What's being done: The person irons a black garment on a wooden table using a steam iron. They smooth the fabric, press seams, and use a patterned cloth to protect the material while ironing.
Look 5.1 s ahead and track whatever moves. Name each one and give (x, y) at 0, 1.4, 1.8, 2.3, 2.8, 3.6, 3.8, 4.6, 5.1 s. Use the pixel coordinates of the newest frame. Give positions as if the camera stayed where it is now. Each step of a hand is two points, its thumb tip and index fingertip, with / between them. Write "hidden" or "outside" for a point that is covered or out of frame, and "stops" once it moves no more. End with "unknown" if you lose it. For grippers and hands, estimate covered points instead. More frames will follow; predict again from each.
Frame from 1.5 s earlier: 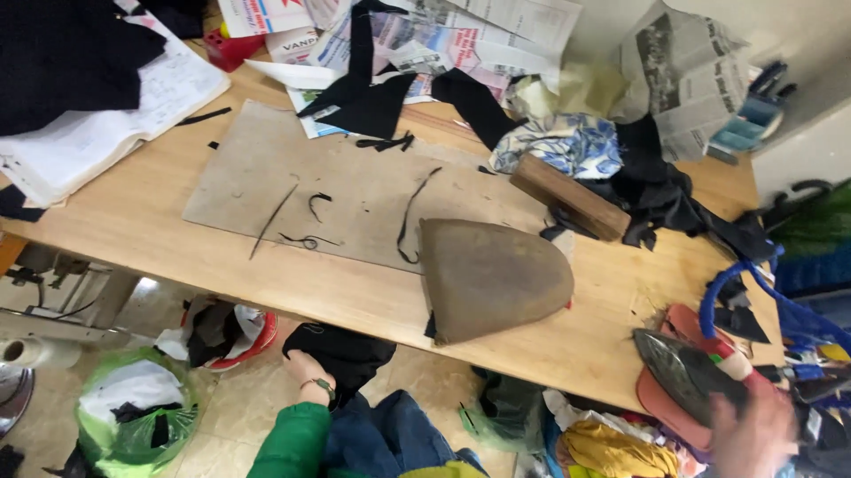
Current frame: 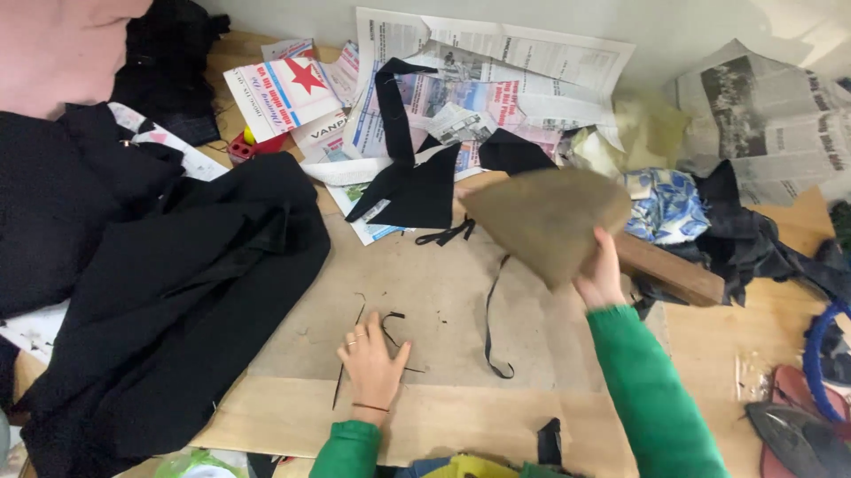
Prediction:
brown tailor's ham: (548, 219) (515, 162) stops
black garment: (179, 312) (179, 312) (179, 312) (179, 312) (179, 312) (179, 312) (179, 312) (193, 307) (249, 329)
beige pressing mat: (439, 319) (439, 319) (439, 319) (439, 319) (439, 319) (471, 325) (476, 336) (490, 375) (490, 375)
long black fabric strip: (489, 319) (488, 314) (598, 332) (544, 421) (632, 341) (751, 317) stops
thin black fabric scraps: (379, 339) (387, 351) (446, 383) (467, 244) (653, 344) hidden hidden hidden hidden
small black fabric piece: (549, 441) (549, 441) (549, 441) (550, 447) (664, 346) hidden hidden hidden hidden
left hand: (409, 342)/(375, 313) (387, 370)/(396, 364) (453, 397)/(460, 388) (478, 259)/(473, 243) (660, 354)/(658, 324) (519, 376)/(541, 358) (541, 389)/(558, 374) (267, 343)/(273, 333) (268, 410)/(267, 401)
right hand: (593, 228)/(582, 217) (497, 331)/(492, 325) (633, 358)/(630, 343) (566, 443)/(563, 436) (654, 347)/(664, 344) (652, 324)/(668, 312) (669, 338)/(685, 328) (467, 333)/(469, 311) (401, 328)/(370, 315)

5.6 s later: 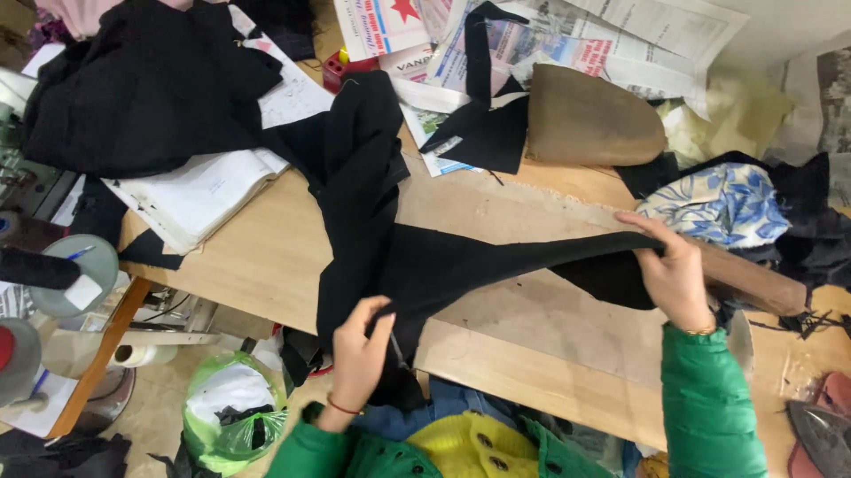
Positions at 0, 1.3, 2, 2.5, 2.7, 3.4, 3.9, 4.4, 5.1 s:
black garment: (392, 252) (425, 281) (446, 76) (485, 192) (479, 200) stops
white thread: hidden (449, 306) (449, 306) (449, 306) (449, 306) (459, 312) (475, 310) (473, 318) (471, 317)
left hand: (389, 316)/(390, 303) (392, 302)/(387, 299) (352, 97)/(341, 103) (394, 254)/(399, 250) (384, 276)/(391, 253) (457, 327)/(452, 331) (479, 285)/(481, 273) (483, 290)/(488, 258) (461, 280)/(465, 275)
right hand: (643, 248)/(620, 221) (631, 261)/(633, 257) outside (633, 309)/(627, 300) (633, 319)/(624, 302) (472, 314)/(468, 298) (490, 322)/(470, 332) (487, 345)/(484, 344) (498, 325)/(497, 318)

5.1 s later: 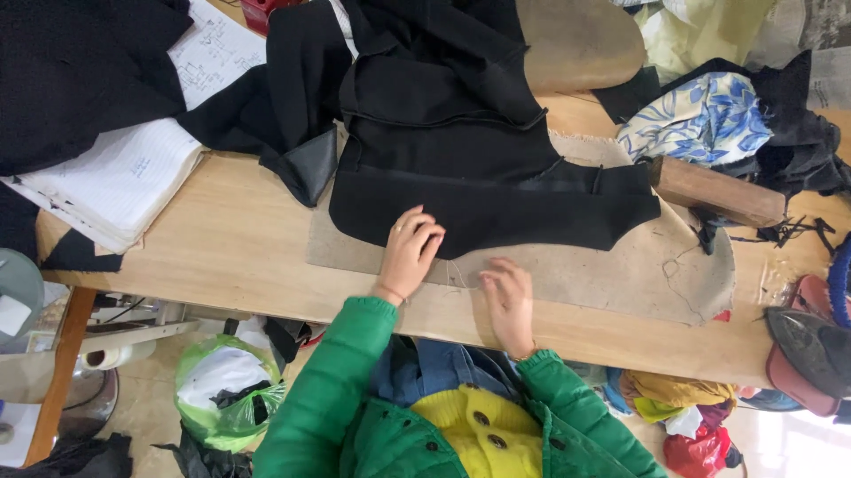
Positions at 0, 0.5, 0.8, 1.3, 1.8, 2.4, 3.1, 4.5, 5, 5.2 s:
white thread: (457, 275) (466, 265) (467, 263) (475, 270) (454, 263) (461, 266) (460, 266) (459, 272) stops
left hand: (442, 237)/(445, 231) (443, 255)/(441, 254) (442, 255)/(441, 254) (447, 256)/(439, 253) (444, 250)/(436, 252) (455, 244)/(436, 243) (454, 239)/(442, 238) (458, 249)/(448, 241) (460, 250)/(445, 235) (458, 238)/(447, 209)
right hand: (486, 279)/(484, 273) (441, 286)/(454, 279) (457, 284)/(457, 285) (475, 283)/(485, 272) (455, 264)/(461, 268) (452, 275)/(461, 266) (466, 273)/(463, 269) (465, 281)/(468, 286) (460, 273)/(454, 276) (458, 279)/(451, 281)

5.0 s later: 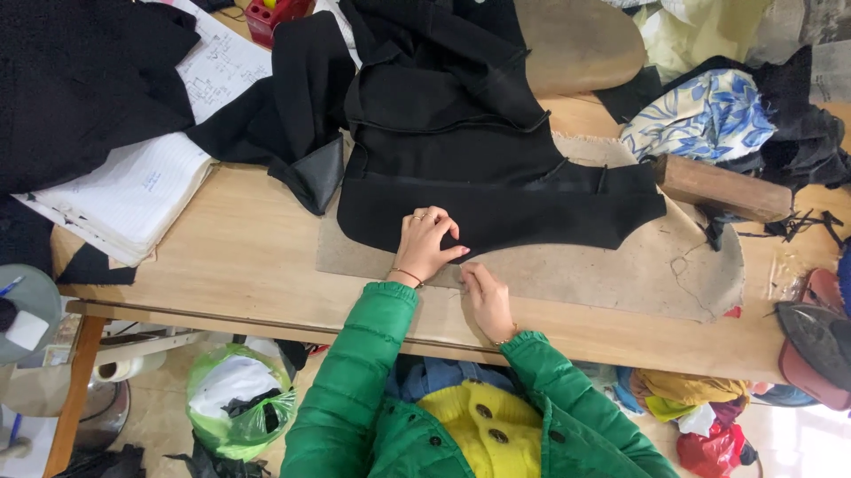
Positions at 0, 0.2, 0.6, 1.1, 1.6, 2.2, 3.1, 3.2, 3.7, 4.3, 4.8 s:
wooden clapper block: (726, 189) (726, 189) (726, 189) (726, 189) (726, 189) (726, 189) (726, 189) (726, 189) (736, 167) (776, 173) (783, 172)
left hand: (466, 252)/(452, 238) (464, 241)/(453, 212) (462, 198)/(452, 194) (465, 186)/(453, 188) (460, 188)/(463, 181) (488, 273)/(499, 244) (581, 281)/(580, 239) (599, 280)/(601, 240) (626, 275)/(631, 233) (625, 252)/(617, 234) (606, 230)/(620, 203)
right hand: (467, 276)/(461, 278) (466, 282)/(459, 284) (451, 291)/(452, 292) (457, 287)/(454, 288) (456, 289)/(457, 288) (467, 294)/(469, 283) (643, 240)/(655, 214) (678, 216)/(705, 188) (684, 172)/(719, 127) (702, 177)/(730, 148) (673, 172)/(675, 158)

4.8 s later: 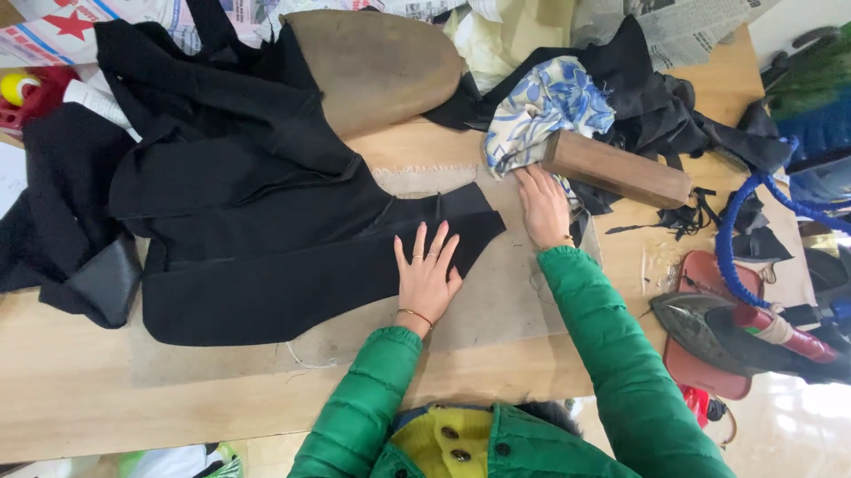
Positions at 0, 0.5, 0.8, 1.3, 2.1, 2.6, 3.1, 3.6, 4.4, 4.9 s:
left hand: (451, 266)/(458, 235) (448, 266)/(458, 231) (464, 278)/(481, 261) (467, 303)/(465, 270) (465, 259)/(488, 240) (466, 262)/(487, 240) (455, 283)/(474, 264) (471, 256)/(494, 239) (468, 260)/(499, 236) (469, 256)/(502, 233)
right hand: (517, 185)/(517, 169) (500, 241)/(503, 230) (491, 229)/(504, 230) (495, 228)/(503, 223) (496, 273)/(499, 261) (473, 274)/(490, 248) (474, 273)/(491, 238) (476, 275)/(497, 240) (642, 360)/(670, 338) (792, 384)/outside

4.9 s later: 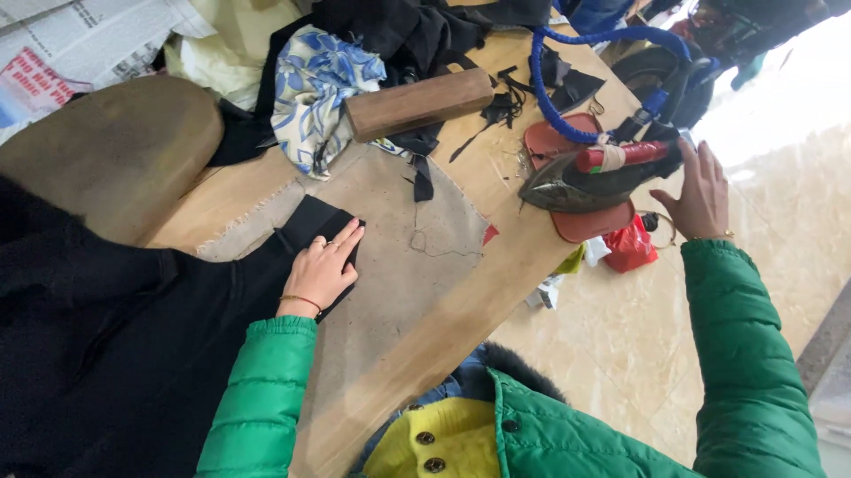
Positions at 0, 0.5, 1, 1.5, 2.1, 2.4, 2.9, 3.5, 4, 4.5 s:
steam iron with red handle: (601, 173) (594, 175) (494, 202) (402, 195) (392, 206) (382, 218) (371, 234) (353, 252) (349, 244) (369, 234)
blue iron hose: (543, 53) (536, 56) (528, 69) (521, 39) (496, 37) (482, 42) (463, 55) (437, 72) (453, 75) (473, 66)
left hand: (346, 266)/(361, 227) (348, 260)/(360, 225) (345, 260)/(357, 232) (352, 260)/(347, 241) (348, 289)/(345, 292) (346, 303)/(342, 291) (338, 322)/(324, 302) (325, 354)/(298, 334) (388, 249)/(330, 216) (387, 241)/(343, 220)
right hand: (653, 193)/(680, 140) (595, 170)/(608, 160) (496, 189)/(498, 161) (396, 198)/(400, 168) (395, 210)/(395, 181) (388, 225)/(383, 194) (382, 251)/(366, 218) (366, 271)/(343, 236) (363, 262)/(360, 236) (385, 199)/(382, 180)

